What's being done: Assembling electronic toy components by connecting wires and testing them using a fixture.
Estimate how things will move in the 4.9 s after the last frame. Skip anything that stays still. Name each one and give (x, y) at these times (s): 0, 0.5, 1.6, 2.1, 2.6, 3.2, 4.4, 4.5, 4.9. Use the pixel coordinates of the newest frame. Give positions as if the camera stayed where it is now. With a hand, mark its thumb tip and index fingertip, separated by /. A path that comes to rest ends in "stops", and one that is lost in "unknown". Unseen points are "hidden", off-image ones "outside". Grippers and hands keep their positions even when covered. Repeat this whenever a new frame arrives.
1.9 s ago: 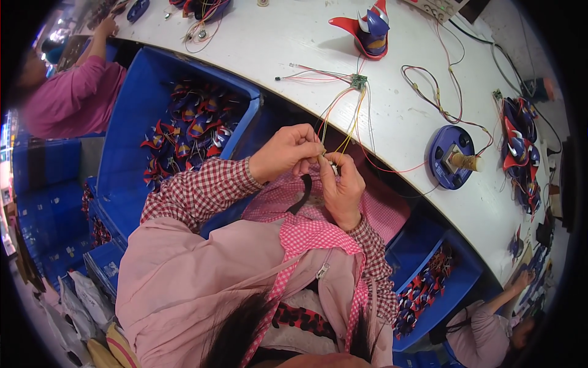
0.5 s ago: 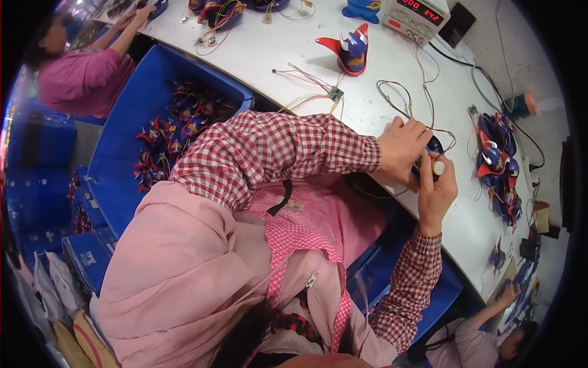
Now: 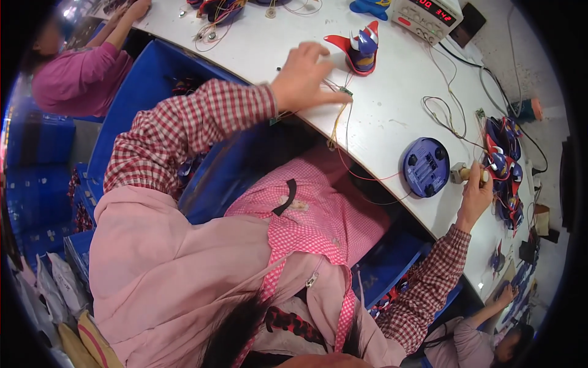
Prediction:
red and blue toy head: (362, 51) (373, 54) (397, 83) (141, 18) hidden hidden hidden hidden hidden
round blue toy base: (426, 167) (426, 167) (405, 135) (159, 26) hidden hidden hidden hidden hidden
red and blue toy head: hidden hidden hidden hidden hidden (497, 163) (539, 172) (543, 173) hidden
round blue toy base: hidden hidden hidden hidden hidden (505, 190) (505, 234) (504, 239) (517, 280)
left hand: (344, 105)/(331, 70) (375, 78)/(358, 48) (396, 120)/(413, 91) (151, 20)/(151, 18) (165, 2)/(167, 7) (356, 5)/outside (526, 171)/(539, 148) (531, 168)/(543, 141) unknown
right hand: (477, 164)/(477, 164) (348, 108)/(364, 99) (449, 115)/(449, 101) (349, 103)/(355, 94) (313, 111)/(321, 101) (507, 194)/(507, 191) (501, 248)/(498, 248) (499, 254)/(497, 254) (507, 289)/(505, 288)

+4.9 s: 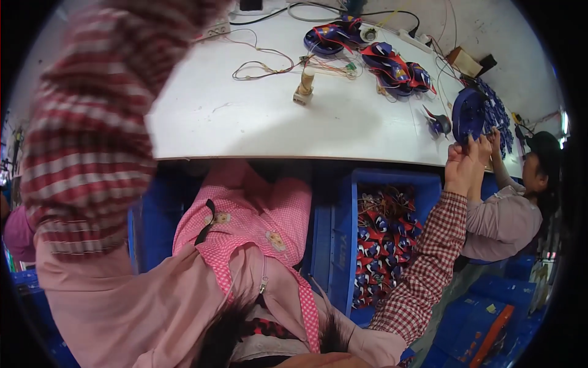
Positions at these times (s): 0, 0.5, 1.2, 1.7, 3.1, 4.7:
wooden-handled test fixture: (304, 88) (304, 88) (304, 88) (283, 94) (254, 107) (254, 107)
round blue toy base: (469, 117) (331, 125) (276, 116) (278, 117) (255, 112) (255, 112)
small circuit board with wires: hidden hidden (159, 124) hidden (176, 121) (196, 117)
right hand: (468, 134)/(465, 136) (364, 132)/(360, 131) (313, 102)/(324, 103) (281, 89)/(287, 85) (209, 188)/(203, 180) (190, 173)/(196, 169)

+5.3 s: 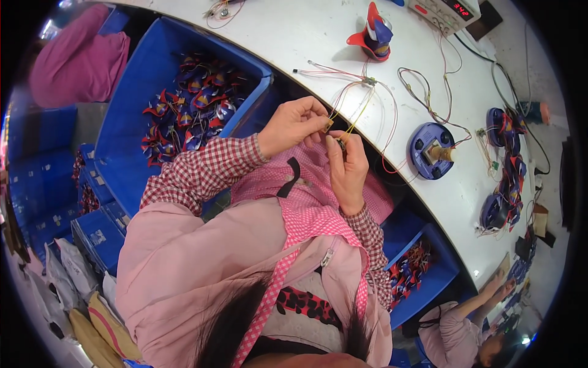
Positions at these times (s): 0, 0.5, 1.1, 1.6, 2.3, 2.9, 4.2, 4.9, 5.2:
left hand: (325, 121)/(325, 119) (324, 127)/(324, 125) (367, 90)/(365, 82) (366, 84)/(367, 73) (328, 129)/(331, 131) (330, 128)/(329, 129) (327, 130)/(325, 133) stops
right hand: (331, 140)/(335, 133) (328, 143)/(331, 139) (328, 139)/(324, 137) (327, 134)/(323, 135) (334, 137)/(329, 135) (338, 141)/(342, 136) (333, 141)/(338, 138) stops

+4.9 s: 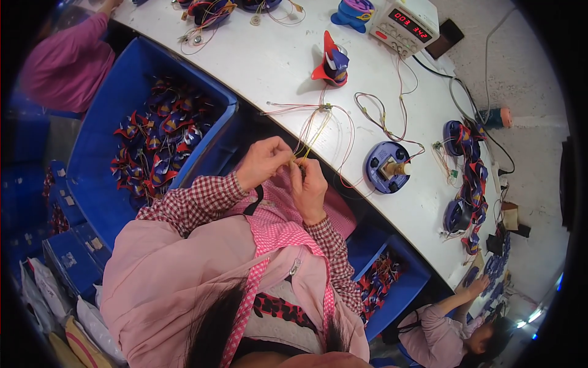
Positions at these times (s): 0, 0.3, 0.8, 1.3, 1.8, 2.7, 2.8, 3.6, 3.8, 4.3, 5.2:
wooden-handled test fixture: (395, 168) (395, 168) (395, 168) (398, 162) (433, 175) stops
red and blue toy head: (333, 63) (333, 63) (333, 63) (333, 63) (333, 63) (343, 62) (346, 59) (397, 144) (398, 152) (398, 139) outside
round blue toy base: (388, 167) (388, 167) (388, 167) (389, 166) (389, 167) (389, 168) (389, 168) (389, 168) (386, 170) (384, 163) (149, 8)
small circuit board with wires: (324, 108) (322, 108) (321, 112) (321, 112) (321, 112) (331, 103) (338, 103) hidden hidden hidden hidden
left hand: (288, 154)/(289, 156) (288, 155)/(288, 157) (299, 153)/(298, 137) (374, 189)/(393, 143) (374, 190)/(387, 151) (356, 90)/(334, 51) (358, 83)/(337, 50) (398, 158)/(403, 136) (396, 163)/(398, 147) (398, 143)/(402, 141) outside
right hand: (295, 165)/(298, 162) (295, 165)/(298, 163) (299, 190)/(308, 179) (386, 163)/(398, 158) (434, 169)/(436, 169) (322, 108)/(336, 103) (328, 107)/(340, 105) (410, 164)/(418, 158) (404, 164)/(414, 156) (408, 156)/(416, 150) (330, 127)/(341, 112)

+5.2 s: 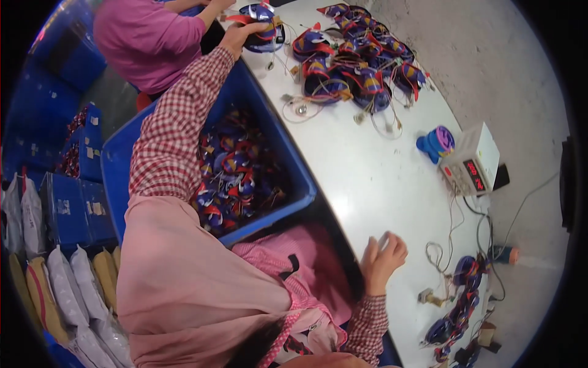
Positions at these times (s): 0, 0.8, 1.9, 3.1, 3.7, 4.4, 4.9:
wooden-handled test fixture: (431, 298) (431, 298) (431, 298) (431, 298) (431, 298) (426, 279) (421, 275)
red and blue toy head: hidden (486, 261) (478, 280) (466, 243) (415, 195) (418, 211) (418, 211)
round blue toy base: (465, 270) (465, 270) (465, 270) (433, 283) (411, 265) (411, 269) (411, 271)
small circuit board with wires: hidden hidden hidden (415, 247) (393, 229) stops
left hand: (265, 24)/(267, 21) (324, 22)/(332, 19) (460, 282)/(474, 259) (459, 248)/(462, 228) (406, 195)/(403, 171) (414, 250)/(415, 243) (414, 252)/(415, 245)
right hand: (377, 242)/(391, 233) (359, 242)/(374, 232) (471, 293)/(464, 293) (448, 289)/(445, 285) (434, 299)/(442, 300) (424, 274)/(430, 275) (417, 269)/(422, 272)

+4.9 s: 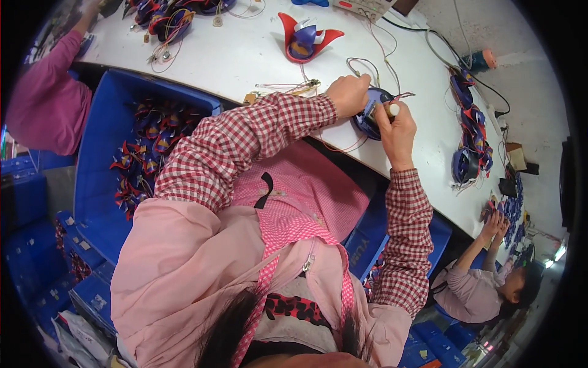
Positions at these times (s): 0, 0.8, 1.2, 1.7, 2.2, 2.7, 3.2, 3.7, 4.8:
left hand: (364, 95)/(360, 88) (316, 91)/(312, 81) (241, 71)/(242, 58) (256, 99)/(259, 86) (272, 135)/(270, 120) (267, 104)/(262, 91) (271, 111)/(271, 99) (278, 126)/(281, 122) (305, 137)/(304, 143)
right hand: (378, 107)/(387, 108) (299, 172)/(303, 166) (273, 152)/(277, 138) (265, 120)/(270, 106) (275, 118)/(265, 121) (290, 133)/(282, 133) (298, 134)/(299, 126) (306, 138)/(304, 134) (310, 150)/(315, 144)

